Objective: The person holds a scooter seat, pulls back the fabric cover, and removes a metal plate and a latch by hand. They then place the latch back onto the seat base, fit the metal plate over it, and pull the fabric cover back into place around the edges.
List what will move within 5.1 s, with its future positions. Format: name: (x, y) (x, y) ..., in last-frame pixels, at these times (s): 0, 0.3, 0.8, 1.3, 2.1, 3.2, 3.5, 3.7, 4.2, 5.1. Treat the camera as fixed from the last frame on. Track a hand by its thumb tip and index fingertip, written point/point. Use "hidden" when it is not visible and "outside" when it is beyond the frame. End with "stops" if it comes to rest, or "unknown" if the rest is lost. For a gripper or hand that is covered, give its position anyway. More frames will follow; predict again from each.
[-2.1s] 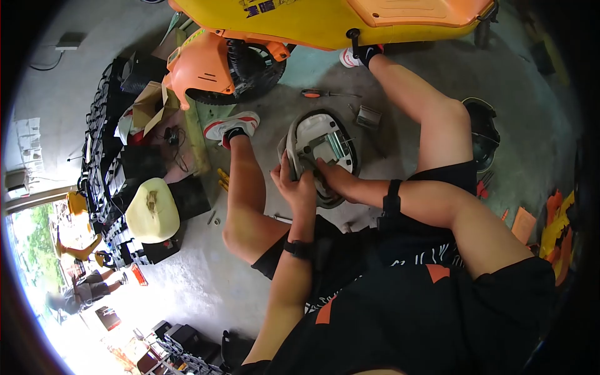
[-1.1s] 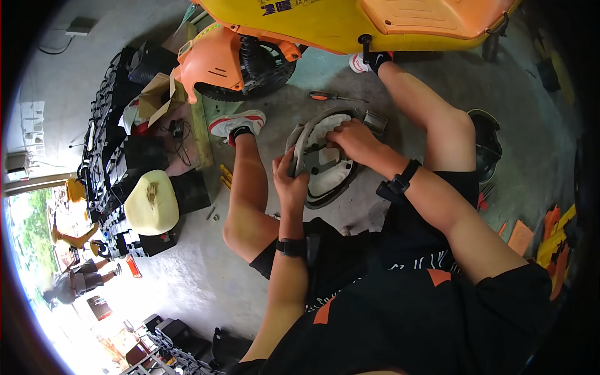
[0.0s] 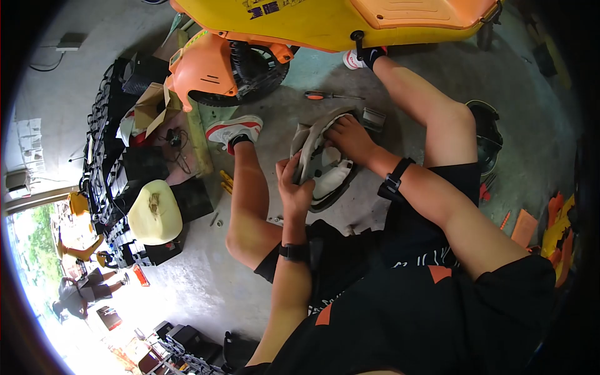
dark metal latch plate: hidden hidden hidden hidden hidden (307, 171) (309, 165) (306, 169) (313, 155) hidden
left hand: (308, 183)/(300, 153) (308, 183)/(297, 153) (307, 182)/(301, 155) (310, 183)/(301, 157) (314, 179)/(292, 161) (301, 177)/(285, 158) (304, 177)/(288, 155) (299, 179)/(281, 158) (304, 182)/(292, 154) (308, 181)/(301, 153)
right hand: (328, 145)/(327, 136) (327, 148)/(329, 141) (325, 149)/(329, 142) (328, 153)/(331, 148) (325, 170)/(329, 180) (314, 168)/(318, 189) (319, 163)/(319, 184) (316, 160)/(318, 180) (322, 156)/(334, 145) (325, 147)/(328, 131)

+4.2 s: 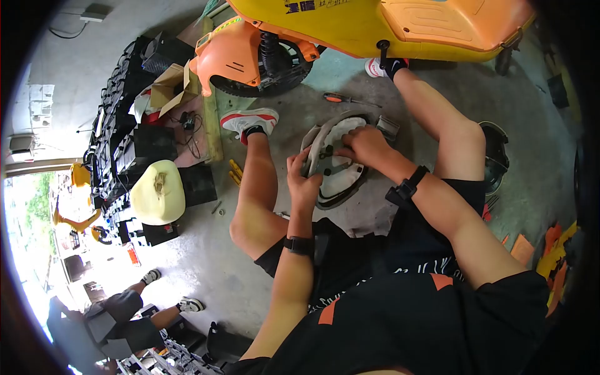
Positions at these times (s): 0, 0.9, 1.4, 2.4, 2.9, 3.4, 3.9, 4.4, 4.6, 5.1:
dark metal latch plate: (328, 153) hidden hidden hidden hidden hidden (328, 167) (329, 166) (330, 166) (329, 171)
left hand: (317, 177)/(308, 149) (321, 177)/(318, 149) (321, 178)/(316, 150) (324, 177)/(319, 154) (329, 176)/(322, 152) (324, 177)/(312, 157) (322, 179)/(308, 160) (322, 174)/(309, 154) (323, 174)/(310, 154) (318, 177)/(304, 159)
right hand: (337, 155)/(350, 146) (341, 146)/(346, 131) (340, 149)/(346, 137) (341, 157)/(344, 142) (346, 156)/(350, 147) (335, 174)/(340, 145) (334, 188)/(336, 143) (337, 181)/(339, 144) (337, 183)/(341, 154) (334, 185)/(339, 168)

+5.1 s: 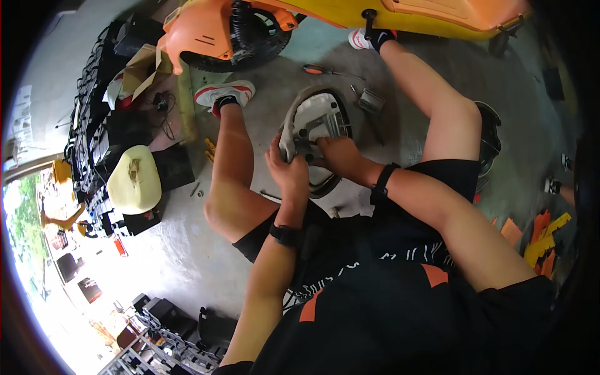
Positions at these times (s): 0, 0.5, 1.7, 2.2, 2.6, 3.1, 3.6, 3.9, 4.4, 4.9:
dark metal latch plate: (307, 147) (303, 153) (308, 152) (307, 154) (304, 153) (302, 153) (300, 154) (297, 160) (298, 156) (297, 151)
right hand: (313, 163)/(318, 144) (312, 169)/(314, 144) (316, 164)/(326, 162) (318, 159)/(330, 166) (314, 151)/(325, 172) (311, 143)/(318, 167) (308, 150)/(315, 174) (302, 175)/(307, 178) (303, 174)/(308, 167) (300, 163)/(306, 154)

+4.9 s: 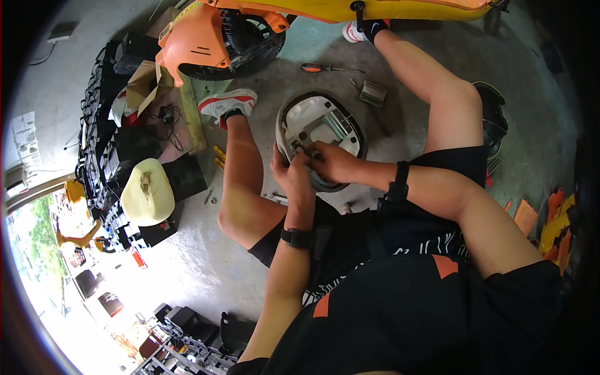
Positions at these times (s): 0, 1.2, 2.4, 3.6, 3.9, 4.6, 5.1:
dark metal latch plate: (302, 150) (310, 131) hidden hidden hidden (317, 143) (313, 143)
left hand: (300, 155)/(281, 138) (305, 159)/(288, 130) (310, 160)/(296, 129) (321, 159)/(309, 132) (325, 158)/(310, 132) (313, 156)/(294, 137) (305, 155)/(286, 137)
right hand: (306, 162)/(311, 152) (317, 136)/(319, 130) (319, 130)/(321, 116) (325, 133)/(327, 118) (327, 135)/(328, 122) (321, 149)/(320, 126) (325, 162)/(315, 121)

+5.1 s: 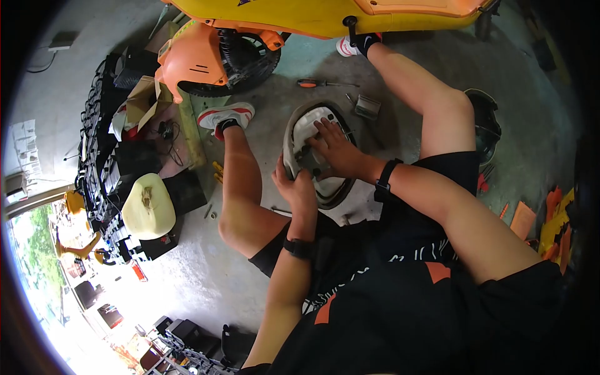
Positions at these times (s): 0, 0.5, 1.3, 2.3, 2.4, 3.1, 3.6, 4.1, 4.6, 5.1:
dark metal latch plate: (309, 158) (311, 158) (308, 170) (303, 166) (304, 166) (304, 172) (305, 171) (304, 171) (306, 167) hidden
right hand: (322, 176)/(310, 137) (321, 172)/(314, 134) (322, 185)/(312, 155) (316, 179)/(321, 156) (316, 180)/(321, 159) (315, 184)/(324, 173) (306, 186)/(328, 179) (309, 184)/(326, 182) (315, 178)/(325, 184) (307, 163)/(317, 182)

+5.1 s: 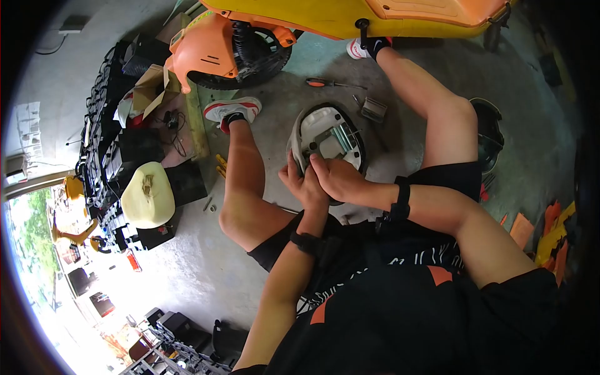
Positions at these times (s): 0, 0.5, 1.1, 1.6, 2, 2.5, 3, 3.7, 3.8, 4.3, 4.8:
left hand: (312, 164)/(292, 151) (305, 161)/(284, 151) (306, 159)/(287, 138) (310, 161)/(289, 140) (303, 163)/(286, 142) (301, 163)/(286, 141) (307, 164)/(294, 136) (314, 170)/(302, 139) (315, 169)/(304, 139) (316, 170)/(304, 142) (317, 171)/(301, 145)
right hand: (313, 158)/(322, 178) (312, 165)/(317, 171) (309, 164)/(310, 165) (310, 160)/(311, 166) (309, 162)/(308, 167) (324, 150)/(328, 144) (325, 143)/(327, 138) (328, 137)/(329, 124) (328, 137)/(330, 124) (327, 139)/(327, 128) (326, 145)/(326, 133)

